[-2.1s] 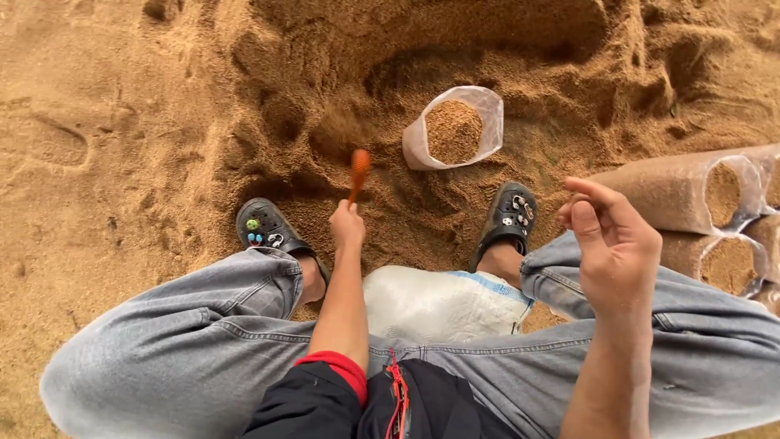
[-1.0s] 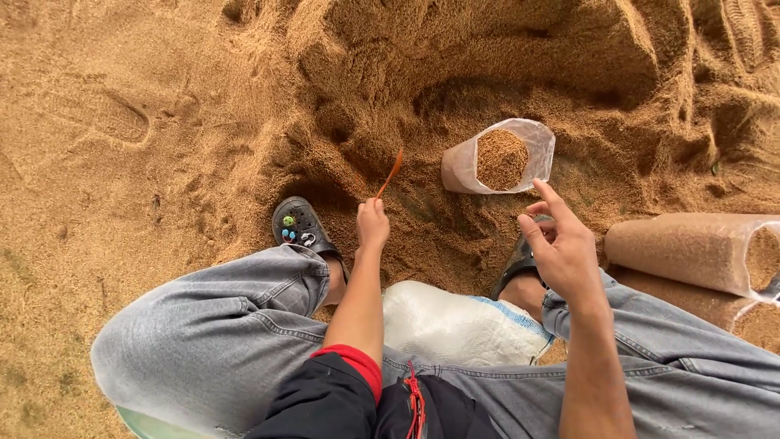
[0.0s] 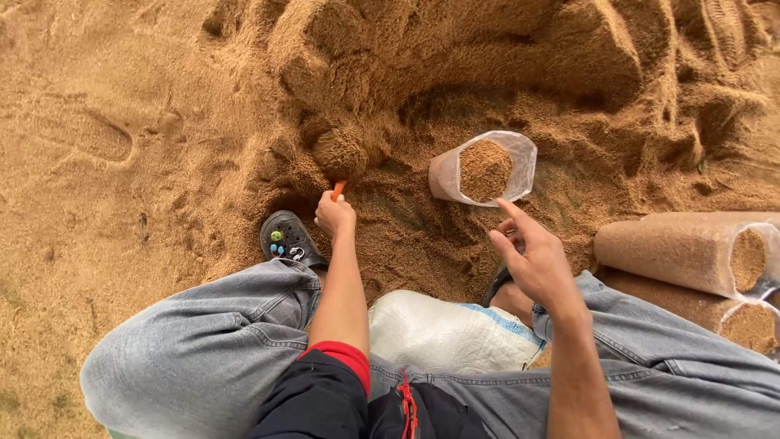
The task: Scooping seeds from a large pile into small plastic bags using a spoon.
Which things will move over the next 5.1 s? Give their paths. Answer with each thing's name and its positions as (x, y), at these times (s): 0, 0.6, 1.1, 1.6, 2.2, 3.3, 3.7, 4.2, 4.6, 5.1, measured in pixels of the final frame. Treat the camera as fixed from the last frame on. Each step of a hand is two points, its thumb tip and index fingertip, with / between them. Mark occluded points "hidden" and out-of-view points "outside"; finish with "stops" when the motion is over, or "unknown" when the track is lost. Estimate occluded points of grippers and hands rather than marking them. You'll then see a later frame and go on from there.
orange plastic spoon: (340, 182) (422, 141) (457, 129) (371, 183) (354, 176) (464, 125) (381, 158) (364, 166) (383, 143) (456, 142)
left hand: (341, 199)/(340, 198) (412, 172)/(414, 165) (425, 168)/(430, 154) (361, 198)/(374, 202) (350, 192)/(352, 190) (427, 165)/(435, 151) (370, 171)/(375, 177) (354, 174)/(365, 185) (374, 158)/(379, 160) (427, 160)/(434, 155)
right hand: (491, 233)/(497, 197) (495, 239)/(502, 201) (494, 253)/(500, 209) (503, 236)/(501, 201) (481, 215)/(488, 172) (522, 223)/(568, 183) (530, 217)/(573, 181) (533, 203)/(564, 172) (520, 209)/(553, 176) (512, 213)/(553, 177)

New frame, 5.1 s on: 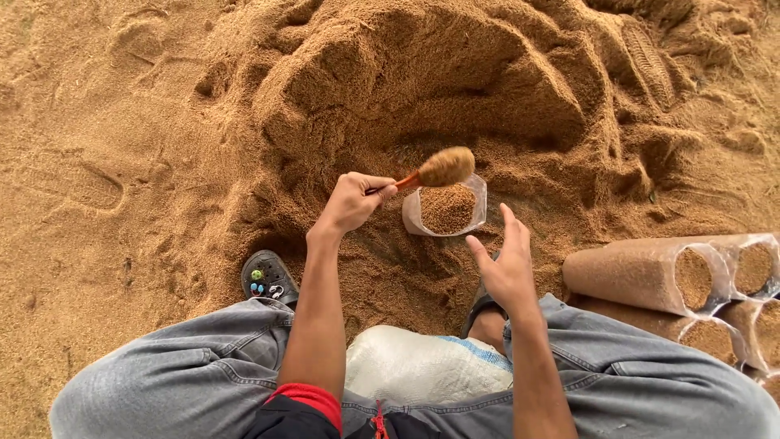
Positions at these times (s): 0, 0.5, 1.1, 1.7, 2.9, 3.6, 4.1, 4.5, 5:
orange plastic spoon: (417, 178) (371, 171) (327, 210) (390, 162) (381, 172) (370, 178) (358, 196) (379, 194) (433, 222)
left hand: (391, 194)/(399, 189) (353, 183)/(366, 194) (319, 218)/(325, 220) (369, 178)/(377, 181) (341, 195)/(337, 202) (334, 203)/(323, 204) (330, 209)/(323, 213) (336, 205)/(331, 216) (335, 204)/(330, 214)
right hand: (467, 237)/(502, 204) (470, 238)/(503, 207) (458, 238)/(487, 207) (463, 240)/(494, 207) (370, 190)/(360, 194) (373, 202)/(373, 190) (367, 215)/(360, 213) (390, 212)/(376, 218) (442, 244)/(429, 261)

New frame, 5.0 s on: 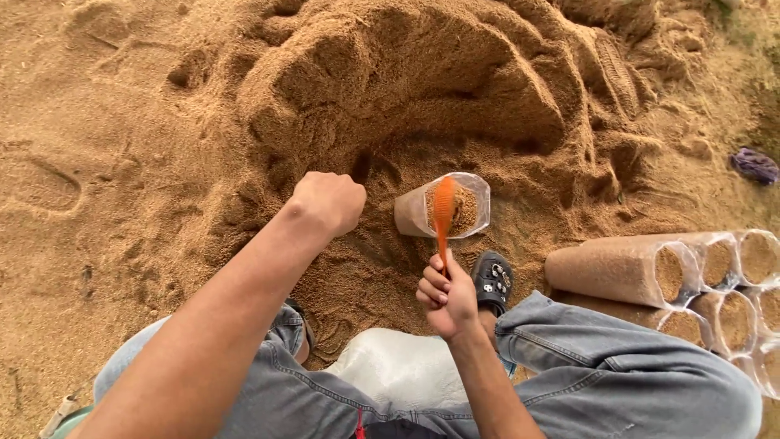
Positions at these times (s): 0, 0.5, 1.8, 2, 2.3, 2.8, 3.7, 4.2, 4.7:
orange plastic spoon: (442, 227) (503, 198) (453, 191) (482, 155) (466, 132) (459, 147) (357, 228) (344, 224) (384, 209)
open clear plastic bag of seeds: (444, 206) (444, 206) (415, 219) (422, 208) (424, 199) stops
left hand: (343, 209)/(337, 219) (407, 202)/(434, 187) (379, 221)/(370, 224) (381, 221)/(377, 223) (384, 226)/(378, 227) (391, 208)/(411, 184) (331, 187)/(311, 187) (338, 186)/(321, 184) (340, 175)/(319, 173)
right hand: (451, 248)/(439, 265) (484, 209)/(497, 218) (440, 211)/(444, 212) (466, 187)/(469, 185) (455, 172)/(459, 172) (455, 180)/(443, 166) (359, 256)/(359, 242) (353, 236)/(343, 242) (395, 229)/(378, 236)

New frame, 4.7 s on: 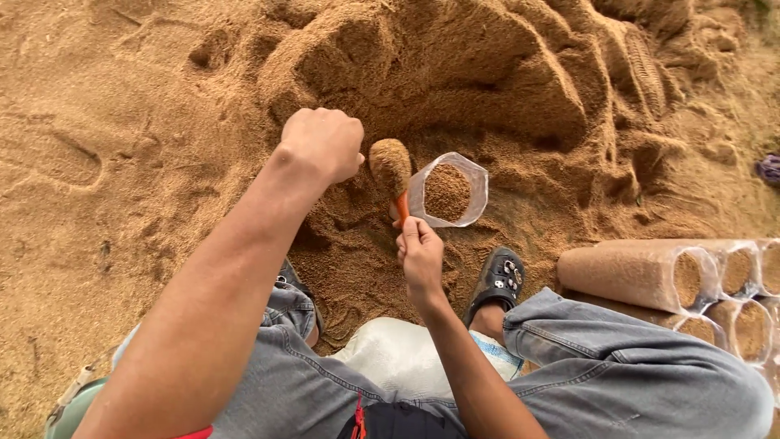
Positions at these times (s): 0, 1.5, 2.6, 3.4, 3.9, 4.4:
orange plastic spoon: (401, 198) hidden (443, 213) (357, 210) (366, 204) (377, 197)
left hand: (360, 161)/(339, 158) (366, 153)/(358, 165) (357, 151)/(350, 160) (354, 160)/(347, 156) (351, 148)/(346, 156) (347, 150)/(340, 157)
right hand: (411, 219)/(393, 225) (353, 239)/(353, 237) (445, 244)/(440, 269) (358, 228)/(361, 209) (352, 224)/(348, 224) (399, 219)/(384, 236)

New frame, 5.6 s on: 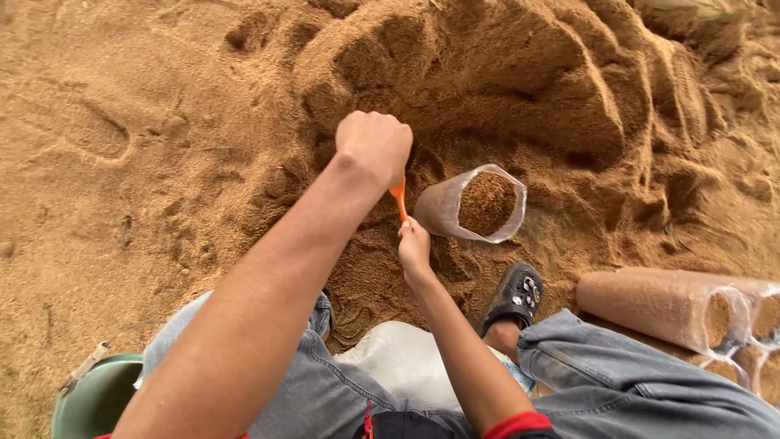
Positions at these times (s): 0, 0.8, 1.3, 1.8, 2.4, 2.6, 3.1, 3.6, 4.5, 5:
orange plastic spoon: (399, 195) (373, 209) (393, 205) (484, 216) (390, 208) (405, 182) (386, 222) (384, 202) (469, 232) (395, 212)
left hand: (396, 184)/(384, 168) (373, 159)/(366, 167) (385, 163)/(366, 155) (391, 169)/(367, 169) (397, 176)/(374, 168) (386, 168)/(372, 165) (389, 159)/(379, 167) (373, 160)/(368, 166) (382, 169)/(363, 172) (383, 172)/(373, 175)
right hand: (408, 225)/(403, 220) (377, 225)/(369, 222) (411, 227)/(394, 239) (493, 255)/(477, 274) (404, 235)/(392, 233) (408, 204)/(409, 195) (389, 236)/(389, 227) (404, 224)/(393, 219) (469, 276)/(469, 288) (412, 238)/(403, 236)

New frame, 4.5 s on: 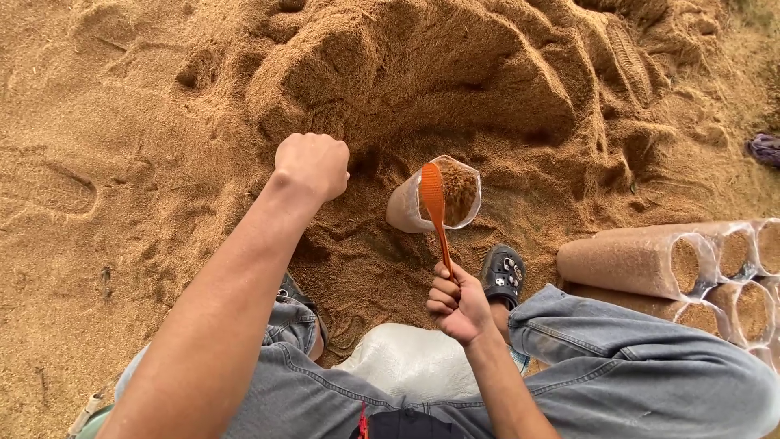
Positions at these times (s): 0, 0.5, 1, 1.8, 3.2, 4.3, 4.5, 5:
orange plastic spoon: (438, 219) (368, 214) (360, 218) (348, 225) (415, 208) (299, 235) (300, 228) (357, 197)
left hand: (340, 173)/(323, 179) (342, 176)/(333, 180) (340, 173)/(333, 182) (334, 173)/(330, 182) (439, 248)/(417, 257) (291, 235)/(303, 243) (296, 232)/(300, 234) (347, 209)/(354, 212)
right hand: (446, 261)/(447, 272) (389, 236)/(380, 235) (351, 238)/(350, 224) (361, 232)/(348, 238) (440, 254)/(425, 280) (390, 294)/(390, 277) (386, 293)/(386, 277) (384, 298)/(381, 279)

